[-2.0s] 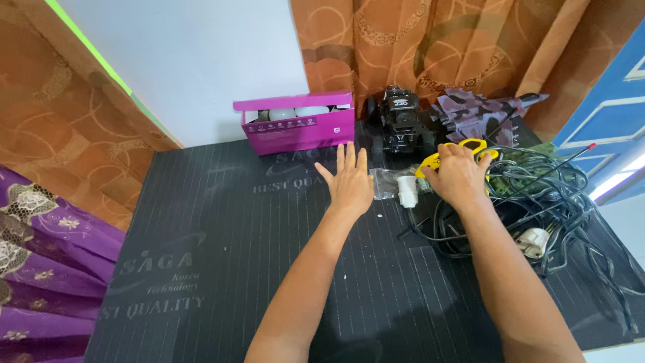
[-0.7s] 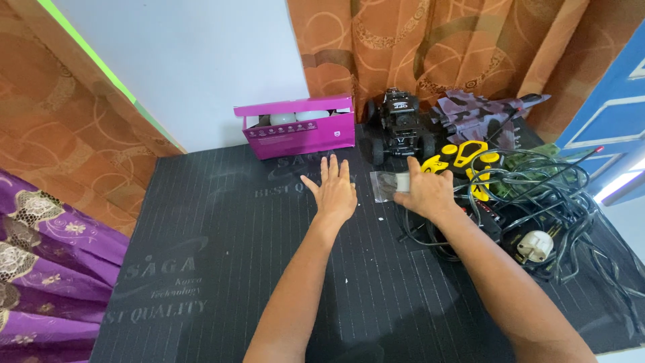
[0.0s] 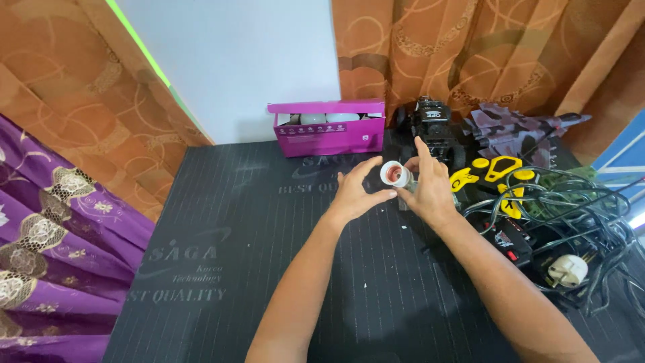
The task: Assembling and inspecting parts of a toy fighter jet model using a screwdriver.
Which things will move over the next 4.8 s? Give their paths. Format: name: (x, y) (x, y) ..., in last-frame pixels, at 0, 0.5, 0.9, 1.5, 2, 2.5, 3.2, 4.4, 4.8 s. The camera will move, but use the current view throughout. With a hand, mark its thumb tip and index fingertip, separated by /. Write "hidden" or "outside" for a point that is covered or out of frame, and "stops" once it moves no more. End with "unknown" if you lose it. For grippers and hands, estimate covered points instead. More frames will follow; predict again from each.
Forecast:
white lamp socket with long dark cord: (395, 174) (391, 177) (387, 176) (366, 175) (362, 179) (360, 181) stops
cream light bulb with gold ring: (313, 118) (313, 118) (313, 118) (313, 118) (313, 118) (313, 118) (309, 120) (296, 116) (296, 118)
left hand: (393, 196)/(380, 159) (395, 193)/(390, 166) (391, 190)/(385, 165) (334, 170)/(327, 158) (311, 137)/(303, 123) (315, 127)/(300, 112) (320, 127)/(300, 120) (301, 115)/(285, 105) (296, 115)/(289, 101)
right hand: (397, 191)/(418, 138) (396, 190)/(411, 141) (391, 189)/(398, 148) (371, 187)/(372, 165) (370, 192)/(369, 168) (367, 195)/(366, 170) stops

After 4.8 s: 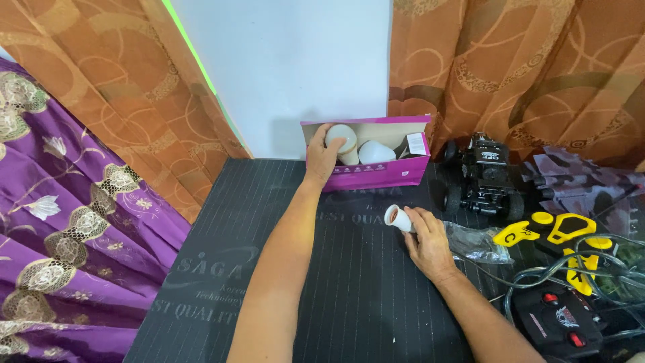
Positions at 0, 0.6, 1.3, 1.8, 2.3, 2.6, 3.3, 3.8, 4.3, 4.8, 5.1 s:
white lamp socket with long dark cord: (398, 218) (401, 216) (411, 208) (406, 209) (402, 215) (394, 216) (389, 224) stops
cream light bulb with gold ring: (343, 142) (328, 142) (332, 189) (348, 205) (345, 200) (338, 196) (348, 201) (349, 200) stops
left hand: (342, 139)/(336, 123) (316, 145)/(311, 124) (303, 187)/(324, 170) (346, 209)/(347, 189) (344, 206)/(342, 184) (337, 201)/(333, 179) (353, 206)/(345, 185) (360, 203)/(348, 186) stops
right hand: (406, 236)/(407, 208) (407, 235)/(410, 207) (410, 222)/(424, 201) (406, 224)/(417, 203) (405, 227)/(413, 207) (398, 231)/(407, 208) (391, 235)/(394, 215) (385, 241)/(394, 211) (392, 234)/(398, 210) (394, 233)/(403, 211) (389, 242)/(398, 207)

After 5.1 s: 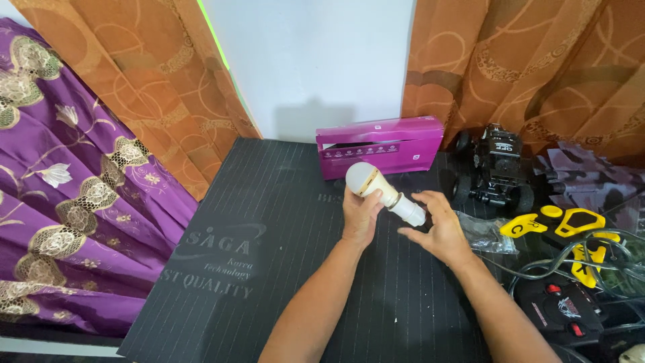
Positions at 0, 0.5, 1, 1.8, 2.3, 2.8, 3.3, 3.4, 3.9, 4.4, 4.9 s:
white lamp socket with long dark cord: (408, 211) (407, 207) (406, 208) (409, 212) (409, 210) (410, 209) (389, 195) (386, 194) (388, 196) stops
cream light bulb with gold ring: (370, 184) (368, 182) (368, 182) (373, 185) (373, 184) (374, 181) (351, 169) stops
left hand: (379, 191)/(368, 173) (376, 190)/(366, 172) (375, 189)/(366, 172) (380, 191)/(372, 176) (379, 190)/(370, 175) (378, 189)/(374, 173) (362, 177)/(355, 164) (361, 175)/(352, 162) (366, 177)/(355, 161) (368, 179)/(360, 162) (366, 177)/(354, 159)
right hand: (403, 230)/(415, 195) (409, 222)/(413, 197) (408, 222)/(416, 195) (402, 236)/(412, 193) (404, 228)/(417, 189) (409, 224)/(414, 196) (384, 221)/(394, 186) (389, 212)/(392, 186) (389, 210)/(391, 184) (393, 211)/(399, 185) (391, 215)/(401, 186)

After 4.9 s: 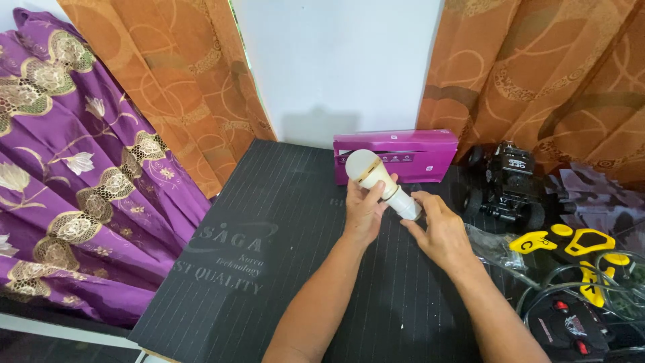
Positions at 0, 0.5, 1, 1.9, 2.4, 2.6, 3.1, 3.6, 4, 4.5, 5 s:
white lamp socket with long dark cord: (404, 205) (402, 210) (401, 209) (406, 207) (403, 208) (405, 207) (410, 207) (411, 210) (415, 208) (417, 208) (405, 194)
cream light bulb with gold ring: (370, 172) (375, 172) (375, 175) (370, 178) (373, 176) (375, 176) (377, 183) (377, 184) (382, 182) (384, 178) (355, 173)
left hand: (381, 183)/(370, 165) (387, 185)/(376, 165) (386, 187)/(374, 166) (385, 184)/(375, 169) (388, 187)/(381, 171) (388, 185)/(381, 170) (382, 183)/(378, 170) (383, 184)/(382, 170) (400, 193)/(399, 177) (408, 199)/(406, 179) (385, 187)/(377, 167)
right hand: (403, 223)/(415, 194) (397, 228)/(414, 190) (402, 225)/(414, 189) (403, 221)/(415, 195) (398, 221)/(411, 196) (399, 220)/(412, 195) (401, 223)/(418, 191) (403, 223)/(417, 202) (405, 219)/(422, 197) (406, 218)/(423, 196) (429, 239)/(439, 195)

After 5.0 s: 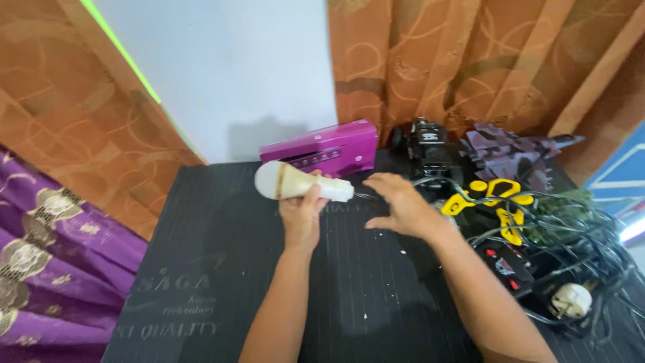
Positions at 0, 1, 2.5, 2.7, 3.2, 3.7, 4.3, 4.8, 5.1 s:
white lamp socket with long dark cord: (337, 190) (318, 183) (380, 246) (381, 246) (384, 241) (388, 222) (377, 217) (371, 214) (370, 216)
cream light bulb with gold ring: (284, 182) (268, 181) (372, 194) (378, 195) (384, 188) (383, 165) (366, 161) stops
left hand: (317, 188)/(305, 170) (297, 182)/(286, 169) (391, 217)/(386, 197) (397, 218)/(391, 197) (407, 211)/(392, 192) (410, 190)/(395, 168) (395, 185)/(378, 162) stops
right hand: (369, 226)/(366, 182) (506, 212)/(510, 188) (400, 212)/(388, 178) (424, 198)/(416, 174) (486, 207)/(487, 167) (492, 178)/(503, 156) (583, 173)/(589, 160) (538, 245)/(533, 223) (535, 240)/(538, 238)

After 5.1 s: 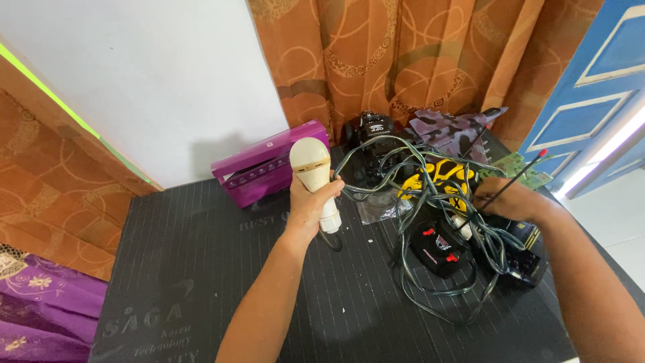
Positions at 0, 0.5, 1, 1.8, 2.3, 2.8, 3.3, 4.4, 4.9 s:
white lamp socket with long dark cord: (329, 217) (331, 217) (331, 214) (321, 199) (316, 195) (306, 191) (289, 193) (218, 168) (176, 183)
cream light bulb with gold ring: (311, 165) (313, 163) (314, 160) (283, 144) (278, 145) (263, 149) (244, 160) (147, 143) (99, 162)
left hand: (340, 183)/(323, 165) (343, 182)/(324, 161) (344, 179)/(325, 159) (324, 160)/(308, 145) (318, 158)/(297, 142) (300, 152)/(271, 141) (283, 154)/(247, 149) (190, 130)/(160, 127) (146, 147)/(121, 142)
right hand: (479, 210)/(481, 207) (468, 234)/(459, 203) (515, 185)/(504, 159) (532, 82)/(518, 51) (494, 22)/(477, 7) (377, 88)/(367, 62) (301, 180)/(287, 153) (347, 205)/(337, 188) (371, 233)/(371, 230)

